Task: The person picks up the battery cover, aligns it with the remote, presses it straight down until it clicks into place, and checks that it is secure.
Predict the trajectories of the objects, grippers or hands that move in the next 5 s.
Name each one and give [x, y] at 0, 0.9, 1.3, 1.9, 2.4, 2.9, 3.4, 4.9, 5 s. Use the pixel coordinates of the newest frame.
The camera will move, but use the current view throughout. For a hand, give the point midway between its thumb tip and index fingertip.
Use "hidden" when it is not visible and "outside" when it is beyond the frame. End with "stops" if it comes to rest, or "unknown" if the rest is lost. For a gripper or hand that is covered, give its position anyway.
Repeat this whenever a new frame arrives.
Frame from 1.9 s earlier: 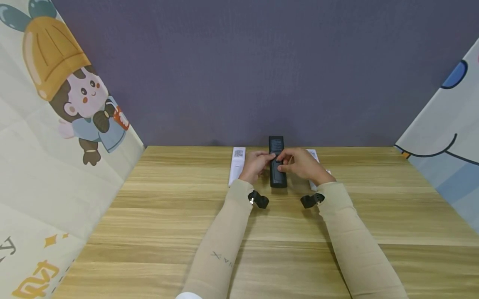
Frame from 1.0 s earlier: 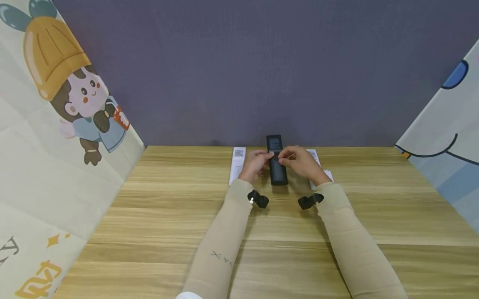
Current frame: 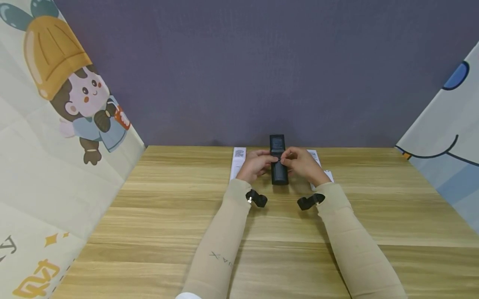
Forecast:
black remote control: [278, 159] [279, 160] [278, 160] [277, 161] [276, 165] [275, 169] stops
black battery cover: [279, 169] [279, 169] [279, 169] [278, 171] [276, 174] [276, 177] [276, 178] hidden hidden
left hand: [279, 155] [278, 155] [277, 156] [275, 156] [274, 162] [273, 166] [273, 167] [282, 156] [284, 153]
right hand: [284, 160] [284, 160] [284, 161] [283, 161] [283, 163] [281, 166] [281, 168] [296, 155] [301, 153]

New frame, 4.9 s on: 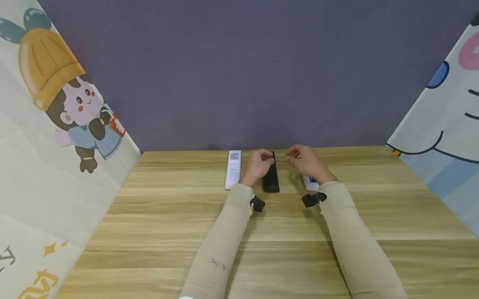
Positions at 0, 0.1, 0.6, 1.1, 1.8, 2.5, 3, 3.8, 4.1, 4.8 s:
left hand: [276, 157] [277, 154] [293, 155] [307, 170] [313, 169] [314, 170] [318, 174] [309, 166] stops
right hand: [289, 156] [293, 154] [319, 152] [325, 165] [326, 175] [326, 175] [328, 174] [331, 170] [332, 169] [333, 163]

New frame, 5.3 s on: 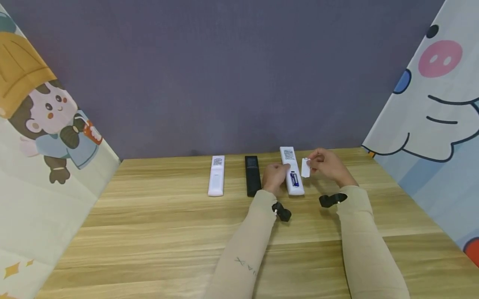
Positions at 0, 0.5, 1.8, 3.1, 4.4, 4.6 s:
white battery cover: [305, 168] [302, 166] [297, 173] [295, 176] stops
right hand: [311, 161] [308, 159] [303, 166] [300, 170] stops

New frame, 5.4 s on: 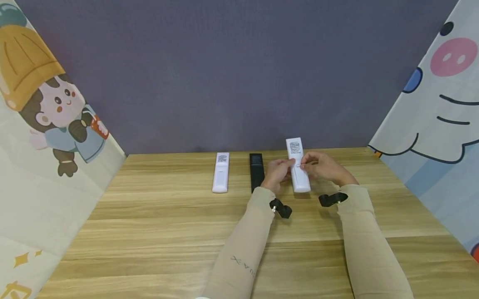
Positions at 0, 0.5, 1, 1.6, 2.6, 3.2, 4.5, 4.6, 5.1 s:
left hand: [298, 160] [297, 160] [297, 160] [298, 161] [297, 161] [295, 161] [290, 166] [290, 167] [292, 170]

